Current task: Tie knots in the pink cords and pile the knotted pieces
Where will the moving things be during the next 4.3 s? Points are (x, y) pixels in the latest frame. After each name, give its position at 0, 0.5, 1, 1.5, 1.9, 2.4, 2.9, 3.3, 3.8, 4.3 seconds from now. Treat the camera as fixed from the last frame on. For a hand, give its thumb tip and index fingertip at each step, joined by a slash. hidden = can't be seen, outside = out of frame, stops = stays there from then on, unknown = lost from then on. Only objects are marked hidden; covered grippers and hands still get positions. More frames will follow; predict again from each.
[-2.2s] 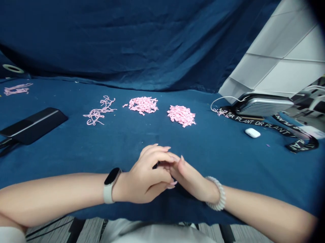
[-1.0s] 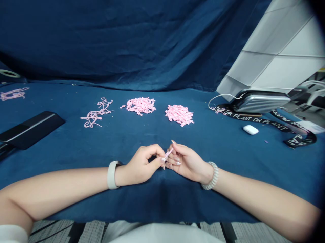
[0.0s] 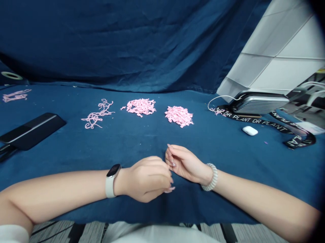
pink cord: (168, 190) (170, 183) (170, 186) (170, 180) (169, 178) (167, 193) (167, 167) (168, 169) (163, 152) (164, 150)
left hand: (167, 188)/(168, 189) (167, 181)/(170, 182) (168, 183)/(170, 183) (165, 176)/(169, 178) (165, 175)/(167, 178) (168, 192)/(167, 189) (168, 194)/(168, 191) (166, 193)/(167, 192) (161, 153)/(161, 158) (163, 151)/(162, 155)
right hand: (169, 146)/(172, 157) (164, 183)/(164, 181) (163, 189)/(163, 185) (166, 188)/(163, 183) (164, 178)/(164, 183) (163, 171)/(163, 177) (164, 162)/(166, 169) (163, 162)/(165, 167) (166, 153)/(164, 148) (172, 144)/(165, 139)

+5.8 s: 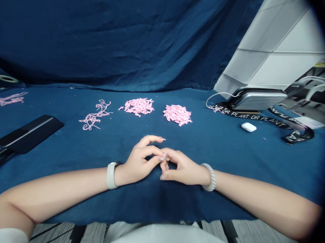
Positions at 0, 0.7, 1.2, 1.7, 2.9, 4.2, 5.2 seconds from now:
pink cord: (165, 157) (167, 180) (169, 181) (167, 169) (164, 152) (166, 156) (165, 158)
left hand: (160, 157)/(164, 158) (164, 207)/(165, 211) (166, 224)/(161, 219) (162, 172)/(163, 177) (163, 152)/(161, 157) (169, 158)/(163, 168) (168, 157)/(165, 165)
right hand: (160, 176)/(160, 162) (165, 182)/(166, 184) (168, 183)/(173, 185) (162, 164)/(163, 171) (166, 149)/(169, 154) (165, 151)/(167, 156) (164, 152)/(157, 152)

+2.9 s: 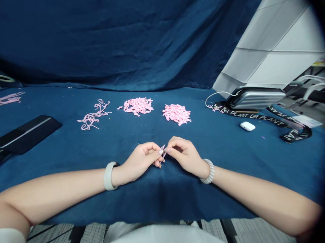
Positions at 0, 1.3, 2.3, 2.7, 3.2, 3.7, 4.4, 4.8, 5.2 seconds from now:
left hand: (163, 151)/(161, 157) (169, 158)/(162, 167) (167, 157)/(165, 165) (168, 157)/(164, 164) (166, 154)/(164, 162) (166, 153)/(163, 161) (165, 152)/(163, 158) (168, 154)/(163, 162) (171, 158)/(164, 166)
right hand: (166, 148)/(168, 154) (164, 151)/(166, 156) (163, 152)/(156, 152) (165, 151)/(164, 158) (167, 144)/(170, 151) (168, 141)/(167, 150) (168, 143)/(166, 150) (165, 147)/(168, 154) (163, 151)/(168, 157)

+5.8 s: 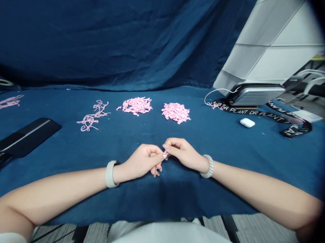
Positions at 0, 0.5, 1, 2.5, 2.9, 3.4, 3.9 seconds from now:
pink cord: (165, 153) (164, 155) (165, 154) (166, 145) (162, 147) (161, 150) (159, 148)
left hand: (168, 155)/(163, 163) (169, 159)/(165, 166) (168, 156)/(166, 160) (166, 150)/(165, 156) (160, 150)/(163, 154) (161, 152)/(164, 154) (158, 143)/(160, 149)
right hand: (163, 146)/(168, 155) (161, 152)/(170, 164) (163, 148)/(168, 158) (169, 138)/(168, 133) (165, 143)/(163, 140) (162, 151)/(160, 155) (163, 149)/(167, 158)

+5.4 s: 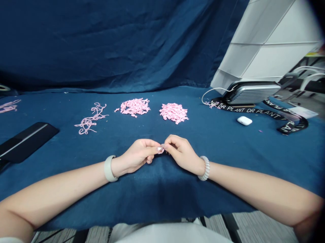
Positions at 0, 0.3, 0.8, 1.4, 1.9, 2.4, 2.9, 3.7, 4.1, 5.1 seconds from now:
pink cord: (161, 148) (161, 149) (159, 145) (161, 148) (161, 156) (161, 161) (161, 158) hidden hidden (162, 156)
left hand: (164, 148)/(162, 151) (164, 151)/(163, 154) (157, 142)/(155, 140) (162, 148)/(161, 151) (166, 158)/(163, 160) (166, 165)/(161, 165) (167, 163)/(161, 163) (166, 170)/(165, 172) (164, 169)/(167, 171) (163, 158)/(158, 160)
right hand: (164, 144)/(167, 151) (164, 146)/(166, 153) (164, 143)/(168, 149) (164, 144)/(167, 150) (163, 150)/(164, 156) (159, 157)/(163, 160) (161, 151)/(165, 155) (159, 153)/(165, 166) (158, 157)/(166, 166) (160, 151)/(163, 159)

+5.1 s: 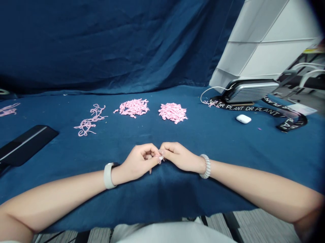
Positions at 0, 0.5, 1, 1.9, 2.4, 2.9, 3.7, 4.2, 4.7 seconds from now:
pink cord: (161, 157) (159, 150) (159, 147) (157, 149) (158, 148) (158, 150) (157, 145) (159, 144) (161, 144)
left hand: (162, 158)/(158, 160) (161, 150)/(156, 152) (159, 147)/(156, 149) (159, 146)/(154, 149) (159, 147)/(155, 150) (161, 148)/(157, 152) (157, 142)/(154, 145) (157, 145)/(153, 147) (152, 142)/(155, 144)
right hand: (159, 152)/(163, 160) (161, 147)/(162, 153) (163, 147)/(164, 152) (163, 152)/(159, 154) (160, 150)/(158, 151) (160, 151)/(157, 153) (163, 150)/(158, 149) (165, 149)/(160, 149) (165, 145)/(160, 146)

